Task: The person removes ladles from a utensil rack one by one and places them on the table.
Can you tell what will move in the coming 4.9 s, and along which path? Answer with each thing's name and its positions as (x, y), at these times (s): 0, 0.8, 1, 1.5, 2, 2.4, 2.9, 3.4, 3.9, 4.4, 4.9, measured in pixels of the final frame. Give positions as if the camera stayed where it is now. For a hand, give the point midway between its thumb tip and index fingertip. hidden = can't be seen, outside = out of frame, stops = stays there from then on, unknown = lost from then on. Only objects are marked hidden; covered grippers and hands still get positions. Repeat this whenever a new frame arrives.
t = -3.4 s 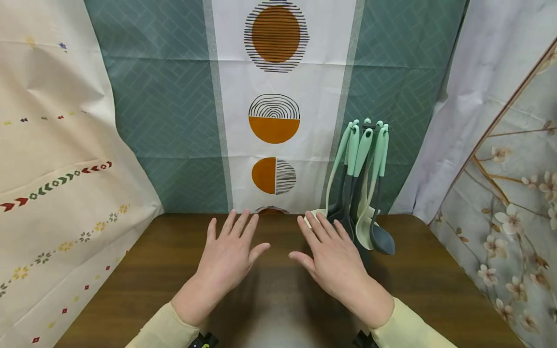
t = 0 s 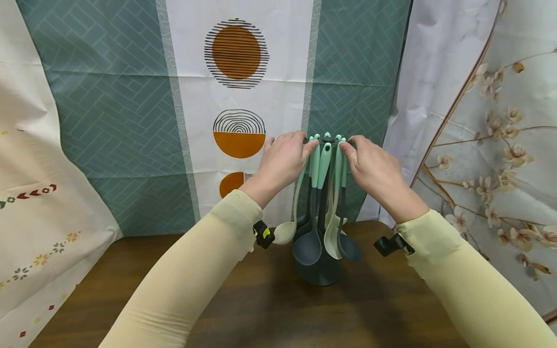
dark grey utensil rack: (322, 212) (322, 225) (322, 228) (318, 228) stops
cream ladle with mint handle: (296, 197) (294, 206) (293, 210) (289, 209) stops
left hand: (310, 143) (312, 151) (311, 152) (304, 152) (290, 177) (287, 200) (289, 218) (289, 225) (289, 228) stops
right hand: (344, 141) (347, 149) (347, 151) (329, 148) (313, 157) (310, 155) (310, 150) stops

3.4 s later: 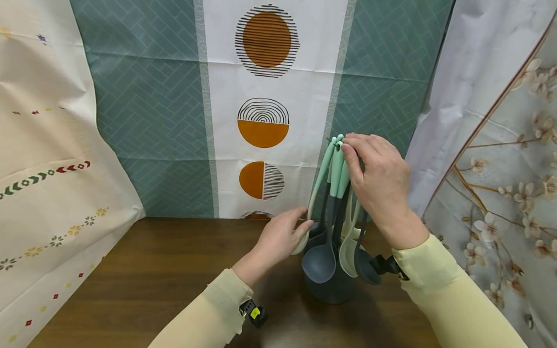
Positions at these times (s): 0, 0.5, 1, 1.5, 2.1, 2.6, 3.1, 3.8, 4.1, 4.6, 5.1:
cream ladle with mint handle: (312, 200) (312, 200) (312, 200) (309, 200) (302, 197) (286, 200) (265, 216) (233, 226) (219, 229) (199, 232) (181, 238)
left hand: (310, 218) (310, 221) (309, 224) (306, 223) (300, 220) (285, 226) (262, 236) (227, 243) (213, 244) (193, 246) (174, 253)

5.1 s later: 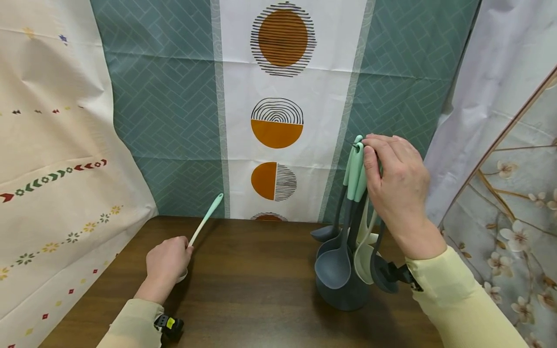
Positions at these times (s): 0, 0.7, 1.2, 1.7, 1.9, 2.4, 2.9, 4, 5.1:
cream ladle with mint handle: (193, 238) (175, 249) (158, 252) (141, 255) (139, 256) (138, 258) (138, 259) (134, 265) (134, 265)
left hand: (186, 253) (165, 260) (148, 264) (132, 268) (130, 269) (130, 272) (133, 267) (216, 229) (298, 216)

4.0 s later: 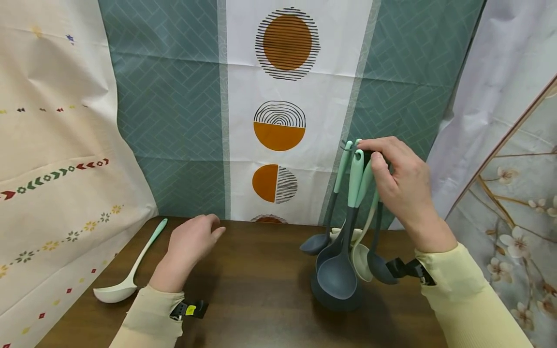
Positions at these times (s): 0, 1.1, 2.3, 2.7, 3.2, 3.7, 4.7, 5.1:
grey ladle with mint handle: (331, 207) (331, 207) (328, 212) (327, 212) (327, 213) (319, 215) (318, 214) (311, 215)
left hand: (218, 230) (300, 218) (323, 226) (325, 232) (325, 233) (323, 232) (318, 232) (317, 232)

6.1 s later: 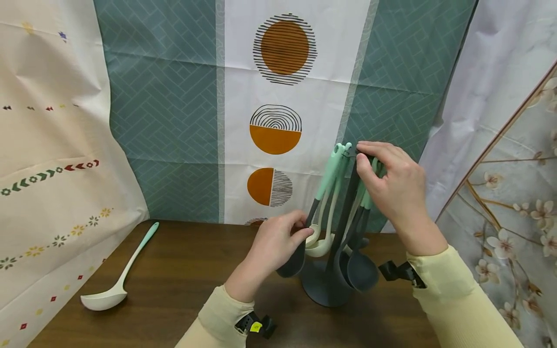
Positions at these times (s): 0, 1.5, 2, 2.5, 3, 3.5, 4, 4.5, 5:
grey ladle with mint handle: (311, 214) (246, 220) (229, 225) (218, 233) (208, 240) (200, 247) (191, 251) (181, 253) (175, 254)
left hand: (308, 232) (243, 237) (226, 239) (213, 247) (203, 252) (193, 258) (185, 260) (176, 262) (169, 263)

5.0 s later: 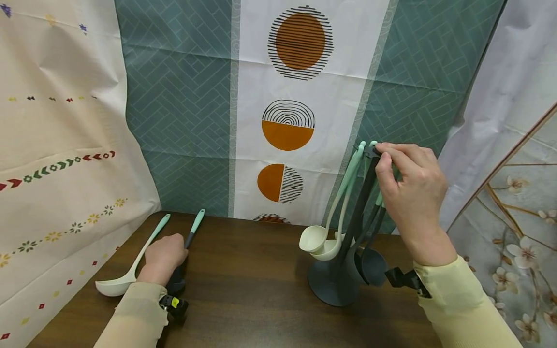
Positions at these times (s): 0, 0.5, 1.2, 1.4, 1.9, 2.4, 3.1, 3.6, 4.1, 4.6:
grey ladle with mint handle: (185, 246) (180, 247) (178, 248) (178, 248) (178, 248) (179, 248) (179, 246) (190, 229) stops
left hand: (179, 255) (172, 255) (169, 256) (169, 257) (168, 257) (168, 258) (170, 255) (187, 235) (213, 224) (251, 217)

